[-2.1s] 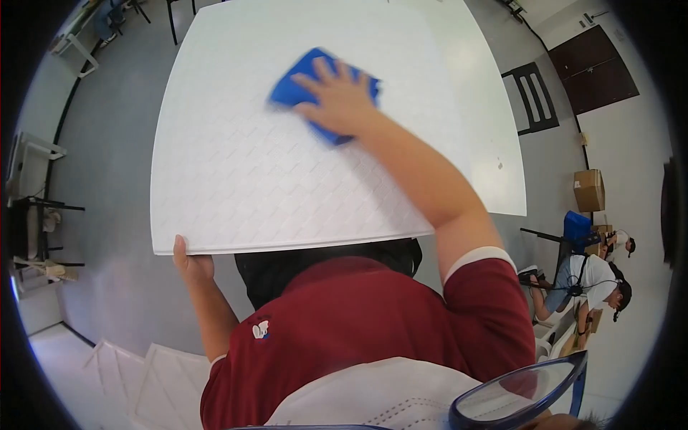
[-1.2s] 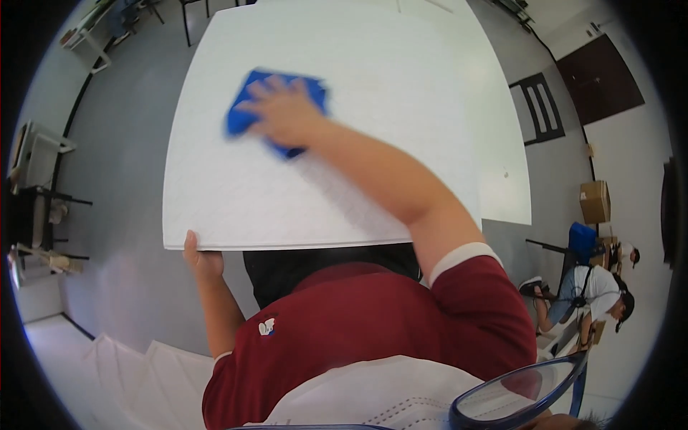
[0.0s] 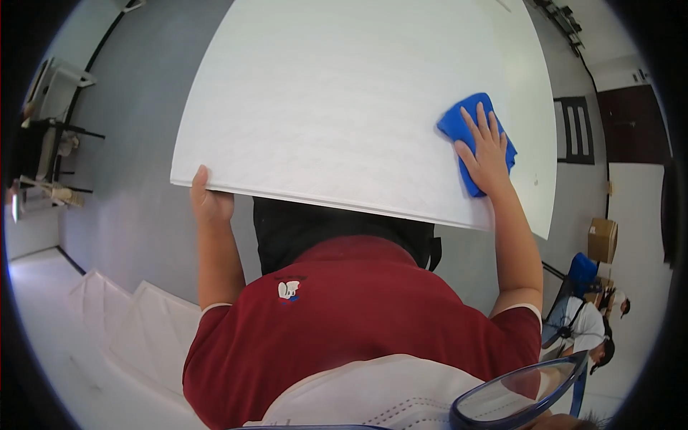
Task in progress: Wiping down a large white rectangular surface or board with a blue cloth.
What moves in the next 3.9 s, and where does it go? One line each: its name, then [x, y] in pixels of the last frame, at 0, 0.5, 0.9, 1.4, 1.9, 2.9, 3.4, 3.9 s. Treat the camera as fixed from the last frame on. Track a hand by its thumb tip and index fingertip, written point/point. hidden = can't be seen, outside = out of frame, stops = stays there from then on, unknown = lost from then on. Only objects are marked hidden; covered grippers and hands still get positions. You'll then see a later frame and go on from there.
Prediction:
blue cloth: [477, 142] [263, 92] [278, 44] [395, 32] [547, 140] [576, 202] [562, 173] [572, 181]
large white board: [344, 91] [340, 79] [329, 77] [365, 75] [367, 79] [369, 86] [362, 72] [349, 83]
right hand: [456, 143]/[465, 110] [245, 116]/[227, 90] [311, 8]/[280, 20] [431, 8]/[392, 1] [557, 126]/[546, 123] [574, 199]/[583, 196] [530, 163]/[533, 139] [494, 229]/[496, 202]

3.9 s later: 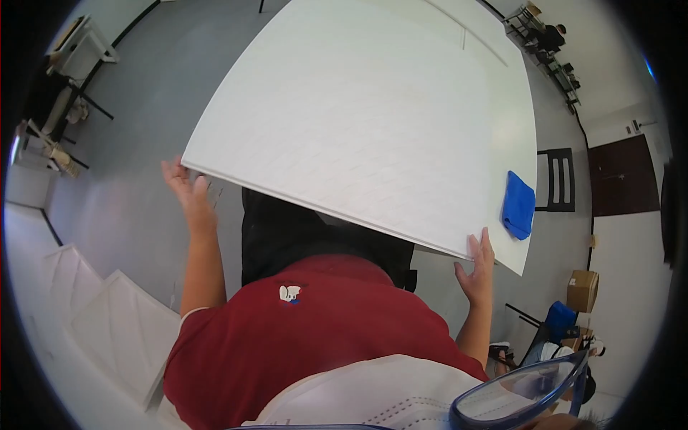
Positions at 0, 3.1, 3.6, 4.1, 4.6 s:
large white board: [355, 113] [438, 18] [436, 38] [387, 60] [373, 94]
right hand: [470, 262]/[474, 235] [549, 122]/[546, 124] [551, 116]/[549, 118] [515, 121]/[512, 128] [474, 142]/[479, 153]

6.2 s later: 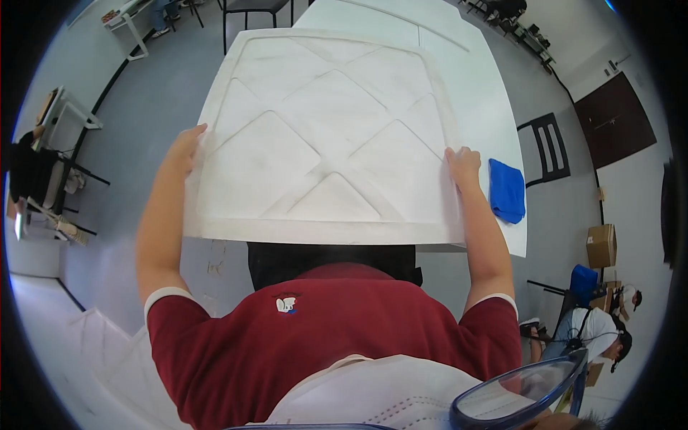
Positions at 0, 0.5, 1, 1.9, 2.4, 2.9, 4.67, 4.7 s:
blue cloth: [506, 191] [506, 191] [505, 199] [505, 189] [507, 192] [505, 191] [428, 162] [428, 162]
large white board: [331, 127] [331, 134] [331, 134] [333, 130] [326, 123] [326, 126] [314, 133] [315, 133]
left hand: [203, 125]/[203, 136] [184, 128]/[183, 129] [194, 265]/[185, 269] [289, 233]/[289, 221] [270, 220]/[273, 211] [265, 223]/[269, 214] [254, 214]/[266, 202] [254, 215]/[267, 203]
right hand: [447, 149]/[461, 154] [466, 147]/[477, 146] [508, 178]/[515, 170] [494, 180]/[503, 171] [496, 184]/[504, 174] [496, 185]/[504, 175] [434, 166]/[430, 146] [434, 166]/[430, 146]

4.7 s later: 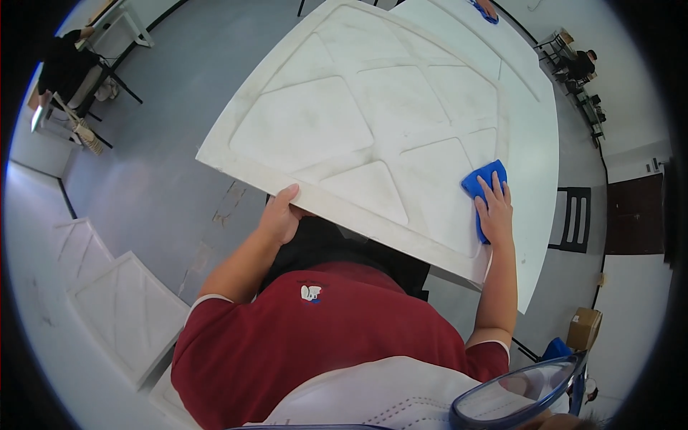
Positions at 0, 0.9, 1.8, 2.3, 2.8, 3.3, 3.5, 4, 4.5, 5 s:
blue cloth: [486, 197] [482, 165] [458, 132] [419, 87] [420, 87] [367, 118] [369, 120] [366, 114] [307, 79] [306, 52]
large white board: [383, 125] [386, 131] [388, 129] [388, 129] [388, 129] [388, 129] [388, 129] [385, 131] [386, 132] [394, 136]
left hand: [294, 184]/[309, 176] [281, 222]/[304, 203] [253, 252]/[290, 238] [205, 262]/[251, 225] [207, 259]/[252, 222] [218, 276]/[277, 227] [307, 189]/[330, 144] [395, 136]/[390, 98] [325, 86]/[328, 63] [327, 50]/[320, 33]
right hand: [479, 199]/[481, 178] [480, 159]/[486, 139] [439, 126]/[447, 109] [394, 84]/[402, 68] [397, 84]/[403, 67] [329, 121]/[342, 90] [362, 83]/[385, 60] [499, 186]/[511, 173] [495, 193]/[509, 181] [497, 199]/[511, 186]

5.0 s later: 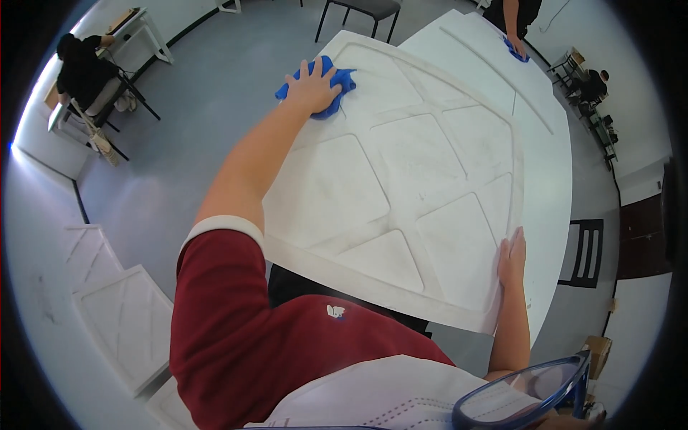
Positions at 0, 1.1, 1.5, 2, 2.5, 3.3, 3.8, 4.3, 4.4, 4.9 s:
blue cloth: [316, 88] [268, 144] [237, 214] [241, 207] [227, 197] [294, 174] [333, 163] [388, 207] [391, 203] [404, 162]
left hand: [337, 86]/[331, 67] [262, 154]/[281, 124] [227, 234]/[243, 196] [242, 218]/[242, 188] [224, 200]/[220, 180] unknown

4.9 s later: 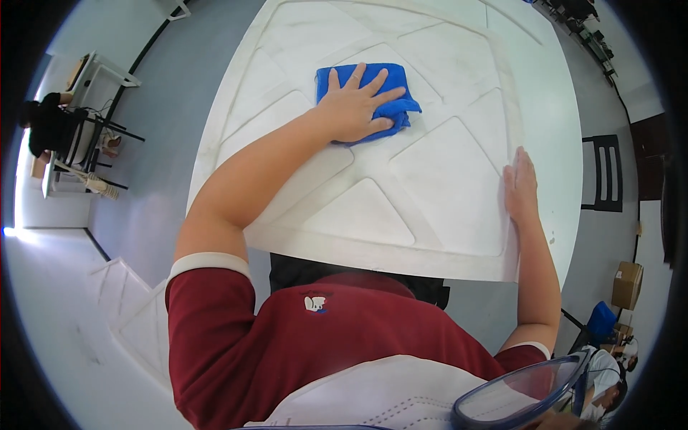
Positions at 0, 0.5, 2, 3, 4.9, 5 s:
blue cloth: [365, 102] [362, 58] [400, 153] [444, 102] [404, 148] [408, 141]
left hand: [385, 123]/[399, 90] [392, 64]/[381, 38] [420, 167]/[419, 117] [333, 109]/[330, 77] unknown
right hand: [509, 167]/[522, 148] [507, 167]/[521, 148] [466, 139]/[484, 102] [429, 103]/[434, 80] [380, 172]/[372, 134] [386, 160]/[383, 123]

